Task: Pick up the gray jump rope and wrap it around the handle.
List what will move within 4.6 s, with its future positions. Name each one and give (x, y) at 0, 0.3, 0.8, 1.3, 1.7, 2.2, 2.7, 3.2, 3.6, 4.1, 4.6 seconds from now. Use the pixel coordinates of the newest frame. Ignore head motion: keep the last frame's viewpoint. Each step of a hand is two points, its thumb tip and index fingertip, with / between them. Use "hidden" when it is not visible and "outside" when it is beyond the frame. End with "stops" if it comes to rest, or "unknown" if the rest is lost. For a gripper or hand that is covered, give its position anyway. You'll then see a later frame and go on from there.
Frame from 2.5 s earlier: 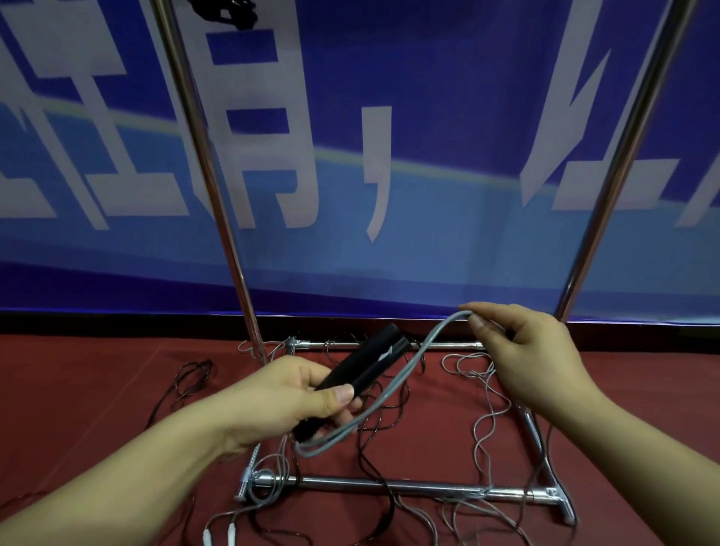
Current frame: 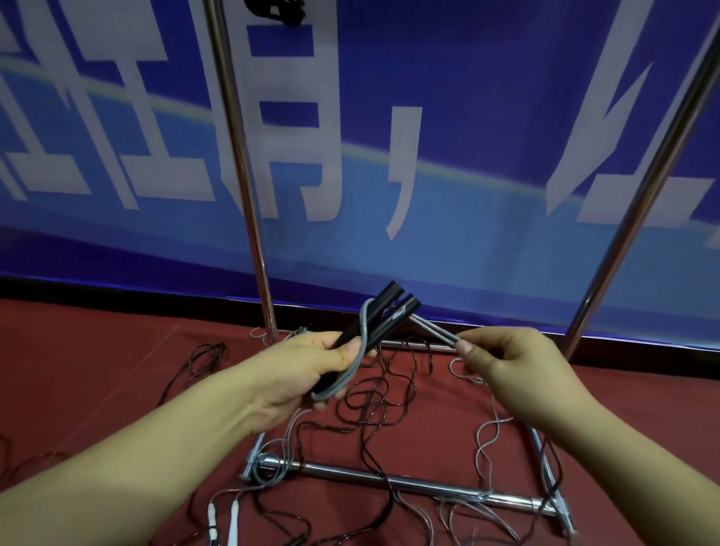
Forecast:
gray jump rope with black handles: (367, 330) (367, 324) (369, 393) (416, 385) (398, 371) (406, 390) (385, 384) (378, 379) (403, 413) (405, 333) (363, 309)
left hand: (368, 345)/(377, 363) (359, 344)/(363, 360) (357, 413)/(340, 429) (406, 367)/(374, 417) (400, 383)/(376, 406) (404, 404)/(389, 420) (381, 397)/(362, 415) (368, 390)/(353, 415) (389, 417)/(369, 442) (390, 343)/(385, 378) (348, 317)/(352, 349)
right hand: (457, 343)/(450, 347) (433, 336)/(433, 354) (399, 391)/(414, 413) (420, 345)/(439, 367) (408, 322)/(429, 348) (409, 321)/(429, 358) (388, 324)/(408, 358) (399, 332)/(423, 345) (397, 357)/(416, 368) (416, 338)/(418, 359) (405, 370)/(412, 375)

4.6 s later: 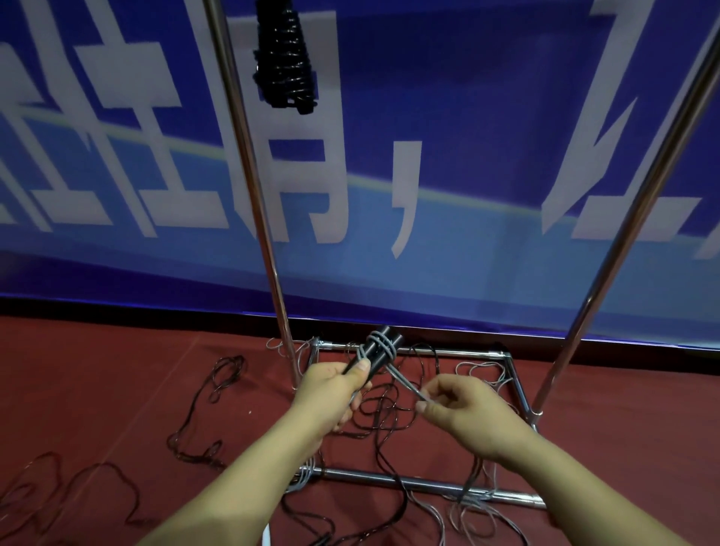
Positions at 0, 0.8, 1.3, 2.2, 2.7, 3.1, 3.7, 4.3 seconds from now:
gray jump rope with black handles: (376, 350) (368, 367) (420, 428) (421, 389) (366, 344) (370, 356) (408, 413) (437, 436)
left hand: (364, 358)/(369, 386) (363, 374)/(347, 399) (410, 436)/(387, 443) (409, 401)/(388, 426) (355, 354)/(357, 383) (361, 363)/(344, 395) (397, 419)/(377, 434) (420, 443)/(398, 458)
right hand: (415, 404)/(421, 407) (415, 385)/(430, 410) (437, 367)/(440, 386) (445, 397)/(438, 397) (428, 384)/(434, 400) (426, 380)/(433, 394) (427, 387)/(432, 400) (434, 376)/(440, 387)

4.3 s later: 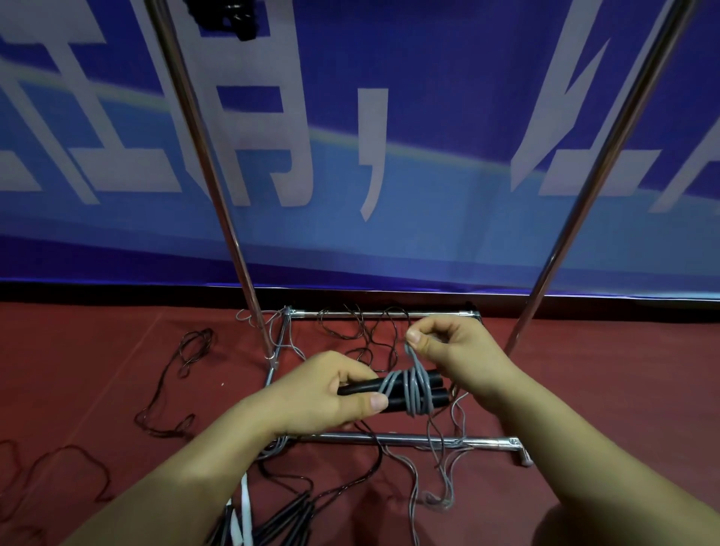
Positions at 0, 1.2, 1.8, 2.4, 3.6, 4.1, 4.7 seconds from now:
gray jump rope with black handles: (405, 392) (343, 311) (346, 315) (398, 385) (352, 301) (347, 305) (340, 322)
left hand: (388, 399)/(365, 415) (330, 321)/(324, 352) (336, 321)/(326, 342) (383, 388)/(358, 397) (339, 318)/(343, 339) (339, 321)/(342, 343) (332, 336)/(327, 356)
right hand: (402, 333)/(408, 343) (375, 346)/(383, 364) (382, 357)/(393, 378) (396, 341)/(401, 339) (382, 346)/(401, 374) (380, 355)/(384, 355) (385, 340)/(391, 359)

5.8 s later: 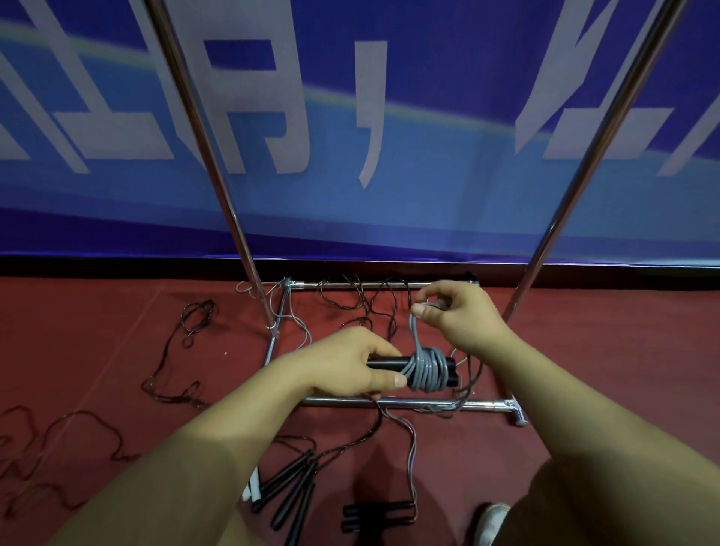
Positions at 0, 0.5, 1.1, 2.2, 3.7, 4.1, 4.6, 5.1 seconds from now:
gray jump rope with black handles: (421, 369) (391, 300) (342, 275) (343, 274) (419, 310) (379, 270) (352, 256) (352, 271)
left hand: (404, 378)/(408, 376) (376, 316)/(379, 323) (334, 287)/(341, 299) (338, 283)/(327, 281) (387, 330)/(406, 320) (363, 293)/(370, 298) (340, 279)/(346, 288) (342, 286)/(343, 299)
right hand: (411, 307)/(418, 306) (401, 322)/(409, 338) (368, 324)/(373, 329) (375, 312)/(395, 329) (422, 319)/(419, 327) (388, 285)/(393, 323) (385, 312)/(405, 328) (383, 305)/(398, 330)

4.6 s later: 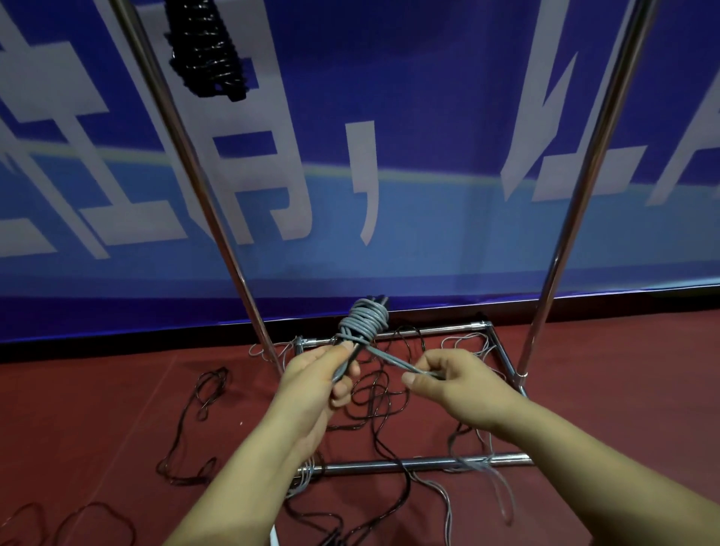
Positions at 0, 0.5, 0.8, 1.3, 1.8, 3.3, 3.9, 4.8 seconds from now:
gray jump rope with black handles: (362, 322) (363, 336) (363, 341) (382, 346) (399, 369) (382, 339) (365, 346) (407, 376)
left hand: (352, 346)/(359, 355) (355, 352)/(357, 365) (356, 357)/(354, 365) (375, 365)/(371, 365) (388, 389)/(384, 379) (368, 362)/(379, 361) (358, 362)/(355, 366) (394, 393)/(381, 391)
right hand: (401, 376)/(422, 390) (397, 368)/(416, 393) (392, 381)/(401, 400) (399, 375)/(419, 408) (407, 379)/(416, 409) (394, 379)/(408, 402) (396, 389)/(395, 397) (430, 362)/(436, 382)

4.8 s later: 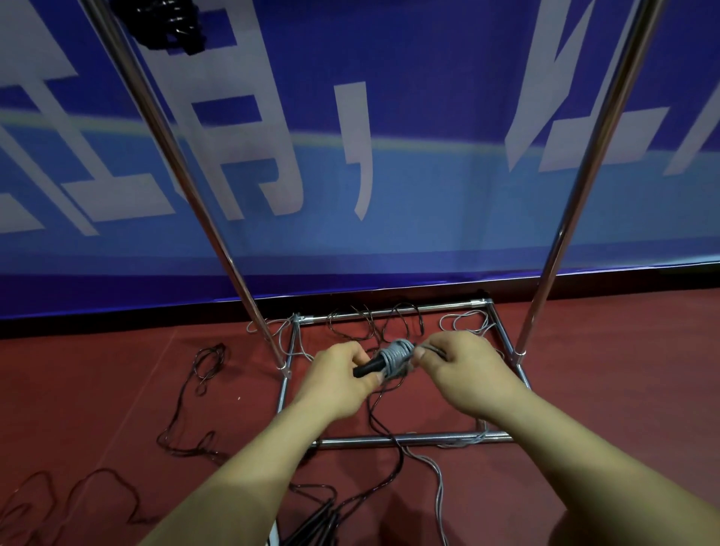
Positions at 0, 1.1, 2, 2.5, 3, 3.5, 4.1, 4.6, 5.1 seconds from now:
gray jump rope with black handles: (394, 358) (453, 411) (372, 318) (375, 324) (363, 330) (394, 380) (423, 398) (443, 413) (383, 313)
left hand: (381, 375)/(368, 373) (415, 416)/(410, 433) (357, 338)/(365, 338) (364, 340)/(362, 347) (355, 347)/(346, 349) (376, 386)/(378, 373) (390, 391)/(391, 392) (395, 411)/(397, 406) (356, 342)/(363, 335)
right hand: (417, 345)/(423, 365) (416, 346)/(424, 349) (390, 359)/(404, 381) (391, 382)/(401, 392) (395, 371)/(404, 386) (391, 345)/(394, 356) (412, 335)/(410, 337) (415, 352)/(412, 349) (380, 352)/(377, 362)

